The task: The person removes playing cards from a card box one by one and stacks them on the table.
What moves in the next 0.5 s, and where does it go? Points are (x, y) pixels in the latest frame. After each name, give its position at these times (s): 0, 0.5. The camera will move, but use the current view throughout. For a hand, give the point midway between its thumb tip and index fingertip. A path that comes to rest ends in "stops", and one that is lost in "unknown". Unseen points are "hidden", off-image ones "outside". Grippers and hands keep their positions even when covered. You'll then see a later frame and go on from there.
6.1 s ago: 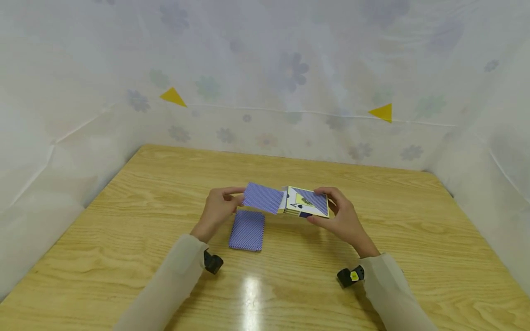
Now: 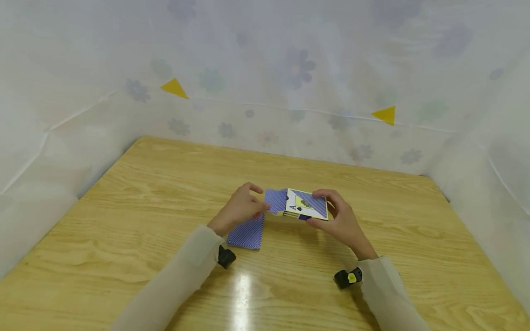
left hand: (268, 199) (251, 193)

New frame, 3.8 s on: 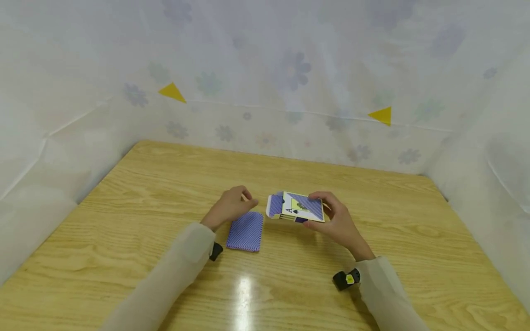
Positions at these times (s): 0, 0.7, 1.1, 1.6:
left hand: (257, 202) (269, 203) (264, 205) (252, 199)

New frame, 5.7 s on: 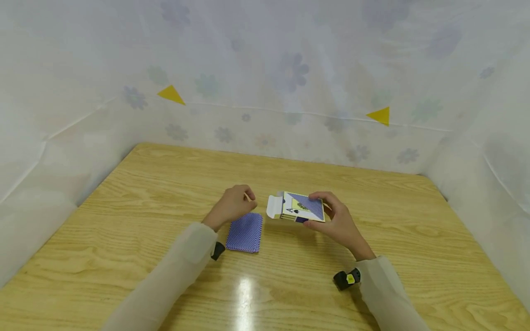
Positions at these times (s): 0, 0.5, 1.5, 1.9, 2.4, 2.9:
left hand: (258, 203) (274, 204) (278, 212) (271, 213) (269, 205) (254, 202)

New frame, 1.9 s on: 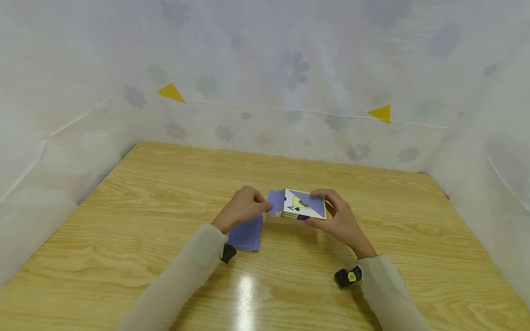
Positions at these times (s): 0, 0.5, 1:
left hand: (271, 211) (269, 204) (254, 201)

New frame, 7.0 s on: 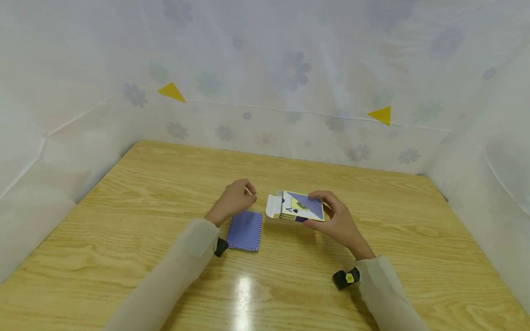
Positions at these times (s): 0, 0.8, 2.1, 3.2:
blue-backed playing card: hidden hidden (280, 200) (260, 202)
left hand: (258, 197) (281, 201) (274, 210) (242, 197)

